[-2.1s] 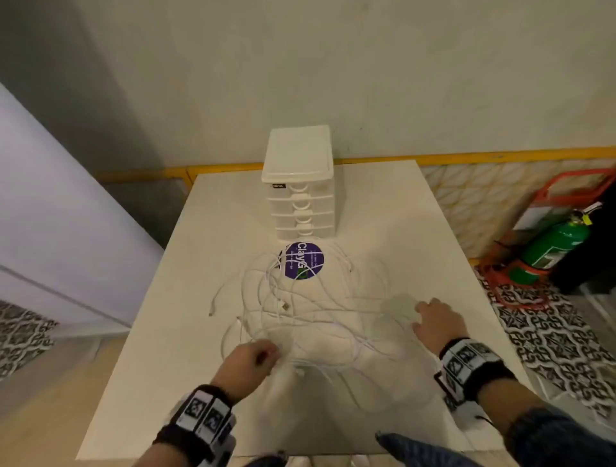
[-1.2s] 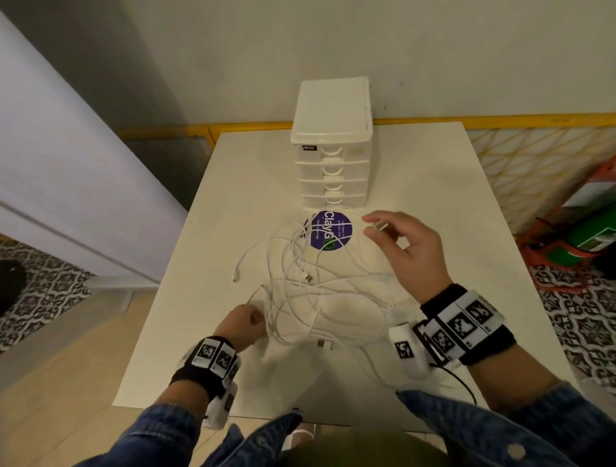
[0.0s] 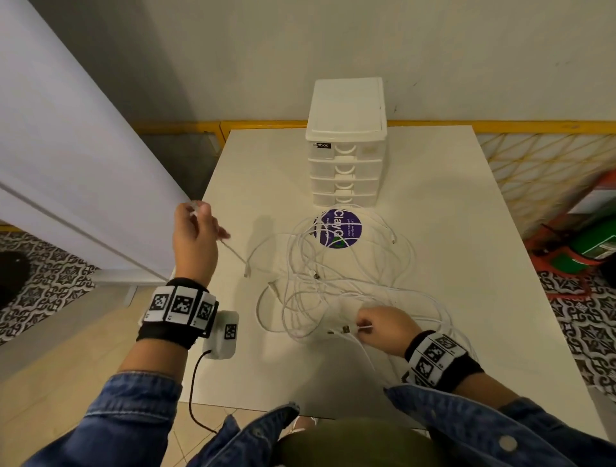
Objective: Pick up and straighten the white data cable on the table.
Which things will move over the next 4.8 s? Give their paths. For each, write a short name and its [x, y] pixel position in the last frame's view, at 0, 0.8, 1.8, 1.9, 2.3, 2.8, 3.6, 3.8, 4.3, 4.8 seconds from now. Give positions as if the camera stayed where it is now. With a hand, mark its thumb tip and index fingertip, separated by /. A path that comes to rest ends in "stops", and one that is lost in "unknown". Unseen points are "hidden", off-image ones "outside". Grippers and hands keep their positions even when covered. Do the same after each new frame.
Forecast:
bunch of white data cables: [337, 289] [352, 291] [352, 288] [352, 286] [351, 287] [352, 287] [353, 290] [361, 286] [360, 285] [355, 284]
left hand: [204, 206]/[208, 209] [282, 240]/[281, 244] [299, 257]/[300, 254] [297, 249]/[299, 242] [302, 226]/[293, 228] [309, 218]/[300, 227] [371, 285]/[371, 284] [367, 273]/[363, 280] [348, 241]/[355, 239] [367, 235]/[375, 231]
right hand: [355, 331]/[358, 327] [376, 352]/[368, 338] [384, 350]/[379, 337] [397, 337]/[386, 326] [389, 343]/[379, 344] [399, 346]/[392, 344] [389, 271]/[385, 269] [405, 257]/[399, 250] [394, 259]/[389, 242] [376, 231]/[361, 241]

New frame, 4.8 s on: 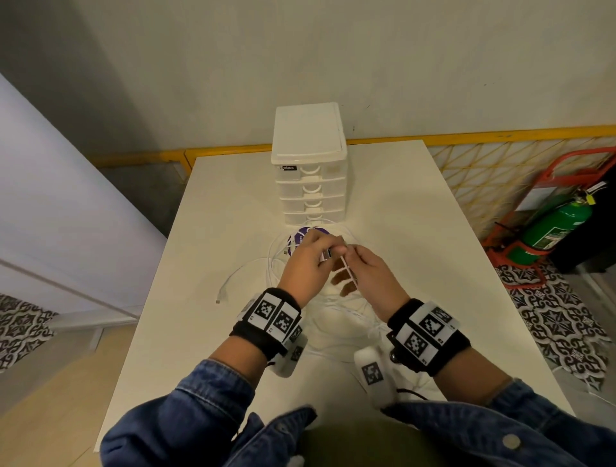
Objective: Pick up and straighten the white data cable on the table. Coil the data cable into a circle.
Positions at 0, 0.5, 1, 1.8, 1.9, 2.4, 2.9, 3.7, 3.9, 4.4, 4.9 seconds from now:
bunch of white data cables: [332, 299] [330, 293] [326, 292] [324, 289] [324, 291] [320, 305] [330, 273] [343, 277] [335, 284] [317, 266] [304, 265]
left hand: [338, 250]/[345, 245] [321, 221]/[339, 221] [314, 220]/[323, 215] [317, 222]/[319, 237] [321, 221]/[322, 239] [307, 201]/[305, 229] [243, 207]/[247, 214] [312, 233]/[296, 266] [300, 197]/[305, 234] [220, 131]/[239, 139] [225, 159]/[241, 165]
right hand: [346, 246]/[333, 256] [334, 245]/[328, 257] [330, 250]/[321, 251] [311, 260]/[322, 234] [302, 275]/[316, 228] [296, 279]/[301, 289] [333, 237]/[329, 250] [343, 214]/[340, 228] [337, 217]/[330, 232] [318, 279]/[323, 285] [306, 271]/[302, 280]

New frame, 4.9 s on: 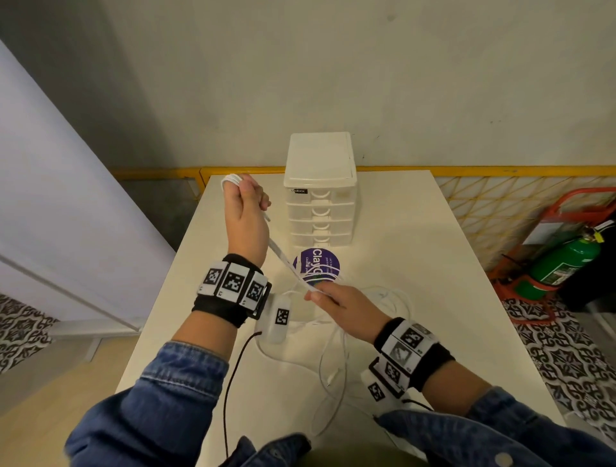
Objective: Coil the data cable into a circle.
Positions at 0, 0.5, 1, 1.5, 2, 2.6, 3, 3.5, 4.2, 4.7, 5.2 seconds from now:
bunch of white data cables: [310, 286] [312, 293] [335, 274] [327, 270] [316, 265] [301, 249] [294, 262] [324, 256] [297, 209] [314, 229] [293, 208]
left hand: [242, 181]/[257, 188] [298, 235]/[295, 248] [332, 224]/[333, 256] [237, 140]/[260, 155] [283, 178]/[296, 199] [241, 151]/[265, 163] [293, 212]/[290, 234] [333, 229]/[328, 260] [239, 156]/[251, 183] [296, 180]/[299, 211] [277, 166]/[294, 200]
right hand: [311, 293]/[307, 301] [325, 278]/[320, 290] [342, 247]/[333, 245] [344, 296]/[335, 293] [329, 264]/[364, 208] [304, 270]/[301, 280] [314, 266]/[309, 270] [343, 236]/[334, 234] [363, 270]/[359, 275] [345, 247]/[366, 206] [335, 245]/[333, 258]

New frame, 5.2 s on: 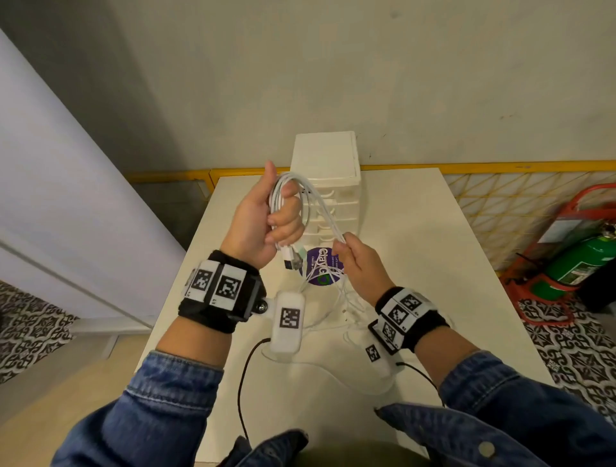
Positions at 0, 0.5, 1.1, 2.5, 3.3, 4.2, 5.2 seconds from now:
bunch of white data cables: [294, 207] [278, 206] [315, 260] [277, 229] [305, 252] [276, 215] [316, 273]
left hand: [276, 166]/[292, 199] [238, 152]/[264, 161] [328, 221]/[319, 271] [194, 185]/[196, 201] [320, 227]/[308, 256] [239, 162]/[270, 183] [331, 233]/[325, 273]
right hand: [337, 243]/[335, 256] [304, 269]/[305, 280] [318, 252]/[332, 240] [418, 295]/[422, 306] [326, 226]/[316, 228] [311, 260]/[299, 265] [314, 265]/[325, 257]

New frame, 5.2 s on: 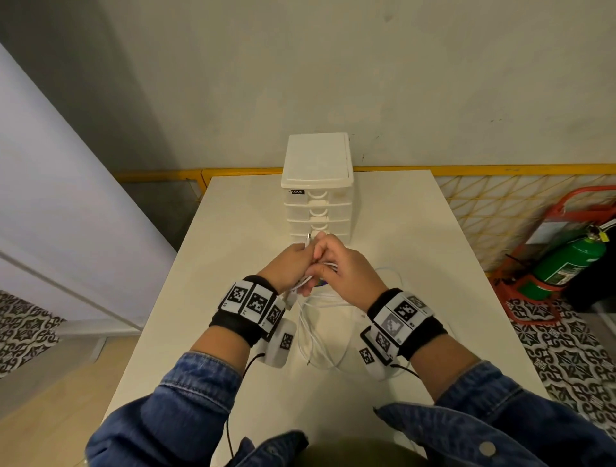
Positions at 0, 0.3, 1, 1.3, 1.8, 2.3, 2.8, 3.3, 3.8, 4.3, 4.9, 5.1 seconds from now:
bunch of white data cables: [308, 274] [315, 264] [265, 203] [221, 190] [285, 218] [313, 248] [304, 235] [328, 253] [257, 223] [280, 237] [312, 244] [305, 225]
left hand: [324, 234]/[317, 275] [331, 226]/[321, 272] [261, 175]/[260, 194] [216, 169]/[213, 181] [298, 215]/[291, 228] [331, 241]/[321, 260] [303, 209]/[300, 233] [350, 244]/[337, 269] [244, 185]/[259, 213] [314, 233]/[302, 258] [330, 225]/[322, 261] [276, 188]/[301, 214]
right hand: [306, 267]/[317, 259] [312, 265]/[330, 249] [347, 265]/[360, 271] [364, 291]/[370, 268] [336, 230]/[399, 174] [344, 215]/[351, 230] [339, 243]/[344, 228] [338, 233]/[330, 233] [307, 284]/[295, 277] [300, 271]/[297, 270] [335, 228]/[326, 231] [336, 258]/[327, 263]

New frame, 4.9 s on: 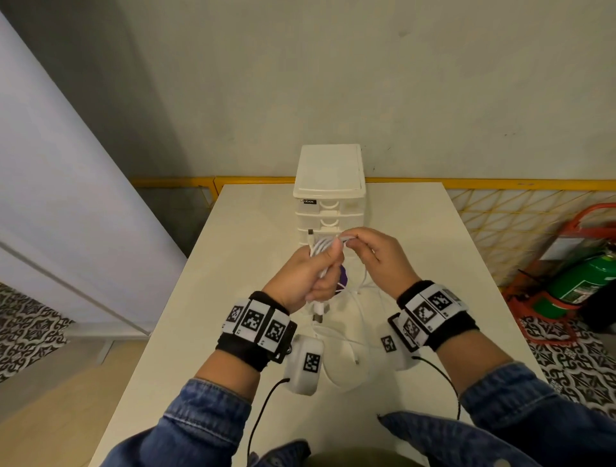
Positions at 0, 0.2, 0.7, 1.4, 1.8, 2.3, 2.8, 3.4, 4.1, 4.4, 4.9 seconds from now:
bunch of white data cables: [325, 255] [318, 236] [265, 221] [321, 268] [341, 276] [324, 254] [330, 265] [326, 270] [322, 246] [291, 237] [284, 236]
left hand: [345, 237]/[335, 272] [292, 198]/[316, 225] [262, 195]/[263, 191] [342, 251]/[325, 289] [370, 284]/[344, 303] [331, 230]/[327, 259] [351, 282]/[329, 292] [337, 243]/[341, 275] [313, 209]/[322, 238] [268, 192]/[288, 213] [314, 227]/[306, 255]
right hand: [348, 240]/[338, 242] [347, 269]/[338, 274] [312, 302]/[301, 287] [321, 282]/[328, 252] [342, 248]/[339, 250] [364, 243]/[358, 272] [381, 224]/[371, 238] [372, 242]/[362, 245] [329, 296]/[326, 306] [320, 318]/[317, 306] [322, 283]/[313, 284]

